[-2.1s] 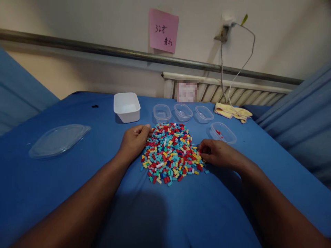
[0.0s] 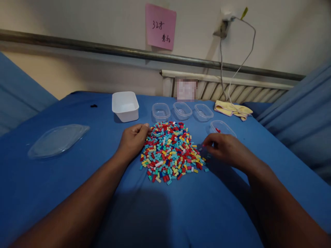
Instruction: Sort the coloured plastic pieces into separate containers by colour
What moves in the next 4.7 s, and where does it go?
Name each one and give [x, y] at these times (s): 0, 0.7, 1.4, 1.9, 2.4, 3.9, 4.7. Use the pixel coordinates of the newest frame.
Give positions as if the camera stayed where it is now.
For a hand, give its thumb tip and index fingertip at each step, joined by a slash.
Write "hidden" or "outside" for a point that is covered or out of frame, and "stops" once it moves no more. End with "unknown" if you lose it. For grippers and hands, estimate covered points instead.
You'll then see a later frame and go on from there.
right hand: [210, 147]/[205, 145] [198, 152]/[193, 153] [217, 161]/[209, 163] [213, 161]/[208, 163] [215, 143]/[211, 141] [222, 131]/[219, 126] [210, 155]/[204, 156]

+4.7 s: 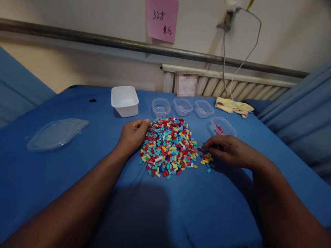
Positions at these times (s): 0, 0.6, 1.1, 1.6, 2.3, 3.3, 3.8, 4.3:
small red plastic piece: hidden hidden [193, 149] [223, 124] hidden hidden hidden hidden
right hand: [209, 151]/[203, 152] [199, 153]/[195, 155] [196, 153]/[194, 156] [224, 129]/[221, 127] [192, 153]/[185, 150] [195, 152]/[188, 148] [196, 151]/[189, 148] [197, 150]/[192, 151]

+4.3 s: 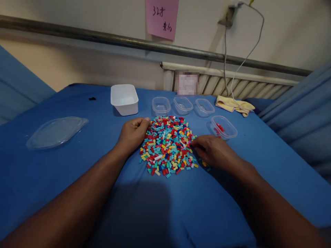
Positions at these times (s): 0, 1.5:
left hand: [150, 119]/[149, 128] [168, 129]/[167, 131]
right hand: [196, 148]/[192, 150] [197, 142]/[194, 140]

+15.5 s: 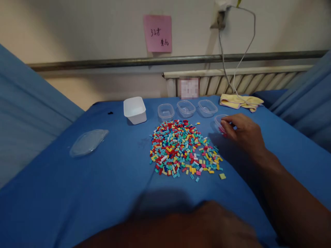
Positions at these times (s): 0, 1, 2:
left hand: outside [166, 137]/[172, 172] [189, 155]/[194, 169]
right hand: [222, 124]/[219, 125] [203, 133]/[209, 165] [207, 130]/[211, 141]

